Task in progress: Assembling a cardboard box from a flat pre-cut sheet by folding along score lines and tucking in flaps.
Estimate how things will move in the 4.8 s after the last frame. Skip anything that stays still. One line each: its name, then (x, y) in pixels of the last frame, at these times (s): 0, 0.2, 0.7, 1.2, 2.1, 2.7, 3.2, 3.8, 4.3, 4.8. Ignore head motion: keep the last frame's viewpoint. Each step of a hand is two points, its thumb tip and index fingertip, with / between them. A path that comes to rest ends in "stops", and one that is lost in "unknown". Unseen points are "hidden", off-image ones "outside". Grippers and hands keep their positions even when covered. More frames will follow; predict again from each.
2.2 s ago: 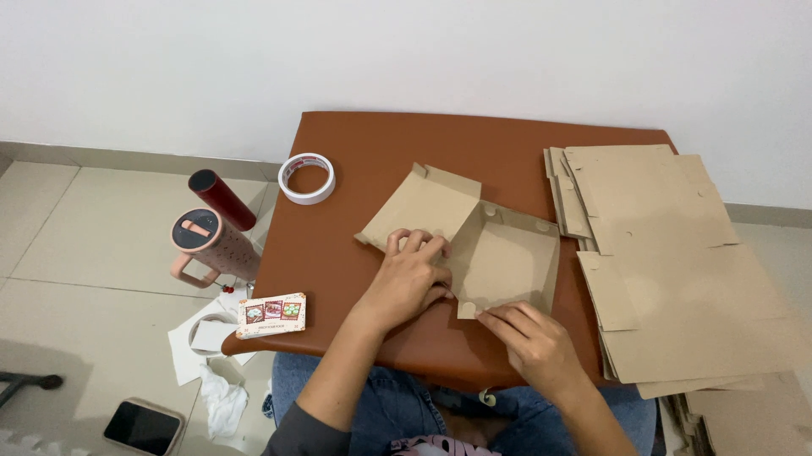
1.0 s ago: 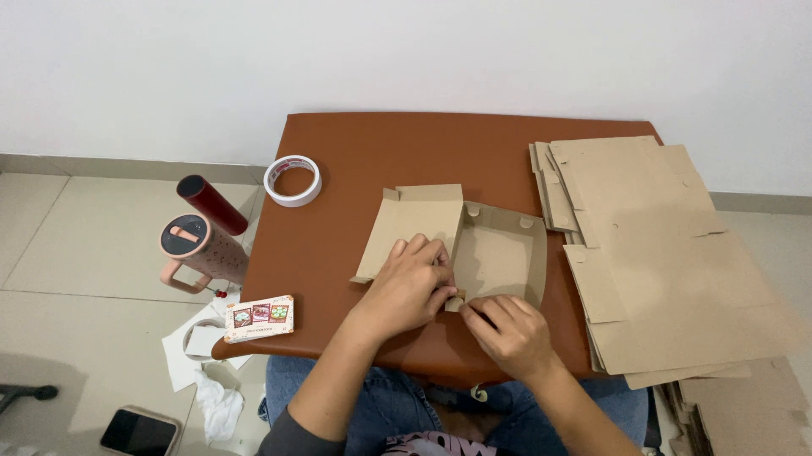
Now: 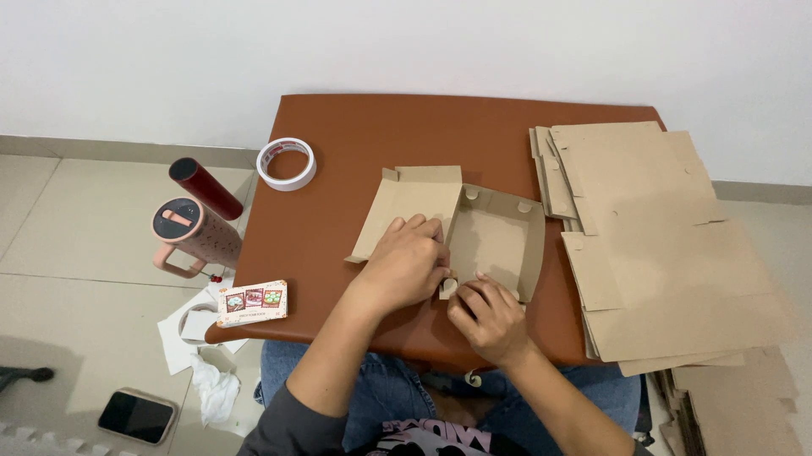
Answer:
brown cardboard clamshell box: (453, 234) (452, 234) (454, 235) (454, 233) (452, 234) (432, 237) (449, 235) (451, 243) (439, 237) (426, 235)
left hand: (441, 270)/(441, 267) (445, 273)/(445, 271) (449, 272)/(444, 270) (447, 270)/(449, 268) (448, 285)/(452, 277) (444, 292)/(446, 280) (445, 282)/(448, 277) (406, 270)/(410, 272) (415, 283)/(413, 292) (363, 323)/(356, 277)
right hand: (448, 296)/(454, 300) (451, 291)/(455, 295) (452, 291)/(454, 295) (454, 287)/(451, 286) (457, 286)/(458, 297) (460, 275)/(456, 282) (453, 274)/(450, 281) (487, 323)/(483, 311) (516, 303)/(494, 293) (493, 301)/(503, 259)

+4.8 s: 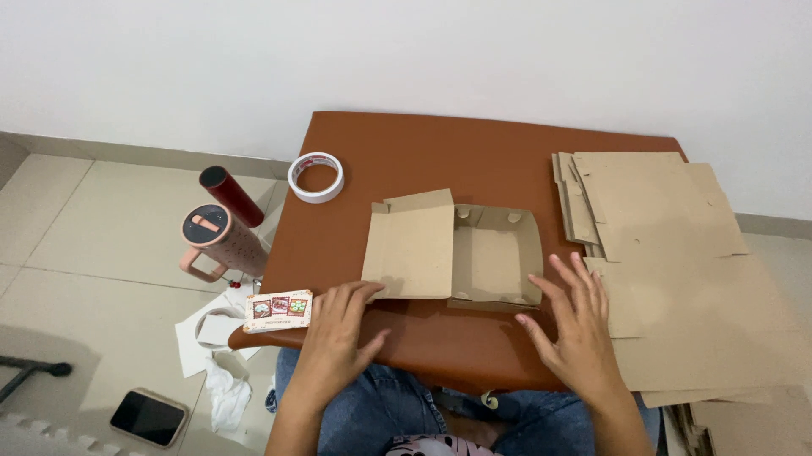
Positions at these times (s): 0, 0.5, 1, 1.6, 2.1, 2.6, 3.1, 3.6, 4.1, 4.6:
brown cardboard clamshell box: (453, 251) (457, 248) (467, 247) (469, 252) (472, 252) (472, 252) (470, 253) (469, 253) (464, 255) (474, 253)
left hand: (387, 334)/(383, 288) (388, 313)/(385, 302) (394, 317)/(400, 312) (410, 306)/(412, 306) (404, 302)/(404, 309) (401, 298)/(404, 306) (402, 298)/(412, 311) (399, 301)/(409, 310) (399, 304)/(422, 299) (374, 295)/(398, 291)
right hand: (517, 320)/(529, 278) (416, 306)/(411, 305) (433, 304)/(419, 297) (417, 317)/(416, 319) (417, 324)/(416, 326) (416, 323)/(413, 323) (417, 326)/(415, 326) (417, 323)/(410, 312) (419, 323)/(418, 326) (470, 320)/(454, 337)

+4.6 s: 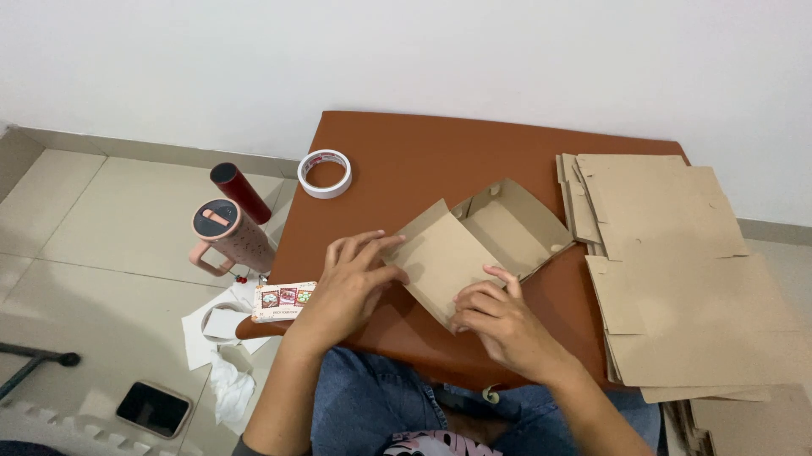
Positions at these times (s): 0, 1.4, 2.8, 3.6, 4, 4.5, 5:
left hand: (379, 289)/(403, 286) (524, 325)/(520, 329) (515, 321)/(514, 333) (528, 317)/(526, 326) (515, 337)/(511, 300) (483, 323)/(475, 328) (400, 325)/(391, 295)
right hand: (473, 314)/(457, 331) (538, 333)/(537, 326) (533, 333)/(526, 330) (539, 320)/(535, 324) (579, 314)/(572, 312) (511, 329)/(502, 290) (473, 328)/(479, 306)

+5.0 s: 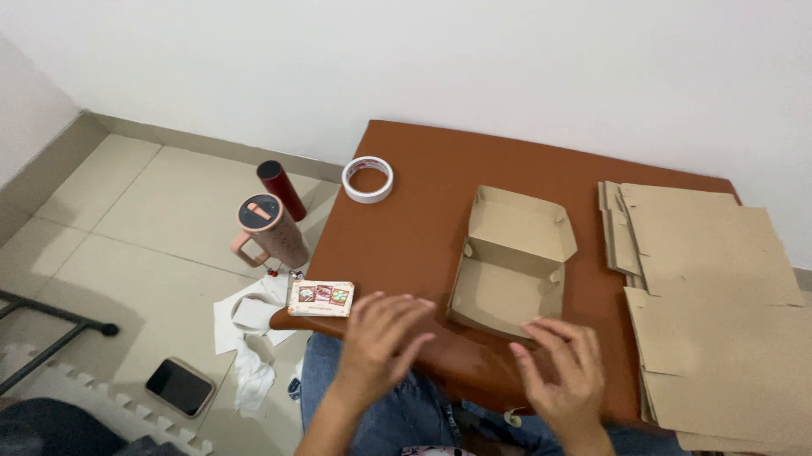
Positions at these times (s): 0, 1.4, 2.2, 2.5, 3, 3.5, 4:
brown cardboard clamshell box: (513, 262) (513, 262) (513, 262) (513, 262) (513, 262) (513, 255) (514, 289)
small printed picture card: (321, 298) (327, 297) (514, 285) (498, 293) stops
left hand: (431, 336)/(426, 305) (311, 317)/(318, 307) (488, 286)/(489, 291) (476, 292)/(477, 298) (464, 212)/(458, 212) (472, 213)/(470, 209) (453, 255)/(473, 240)
right hand: (504, 347)/(513, 327) (344, 309)/(337, 310) (531, 294)/(532, 300) (515, 303)/(518, 313) (595, 240)/(593, 236) (567, 246)/(581, 225) (585, 294)/(567, 259)

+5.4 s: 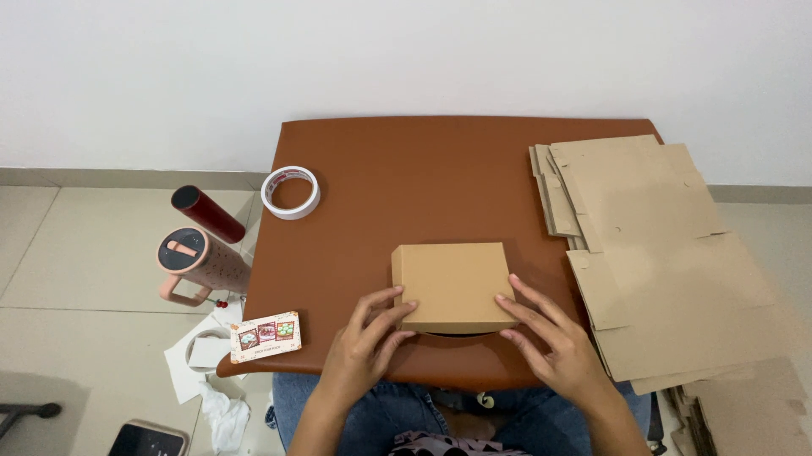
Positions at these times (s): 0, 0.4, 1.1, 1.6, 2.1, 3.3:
brown cardboard clamshell box: (455, 289) (456, 289) (456, 289) (460, 281) (414, 206) (317, 110)
left hand: (408, 332)/(413, 306) (412, 331)/(411, 313) (422, 335)/(412, 314) (438, 326)/(403, 258) (379, 236)/(372, 213) (278, 133)/(281, 121)
right hand: (506, 333)/(499, 298) (506, 332)/(505, 301) (498, 335)/(502, 308) (490, 325)/(506, 261) (450, 247)/(445, 209) (348, 135)/(346, 106)

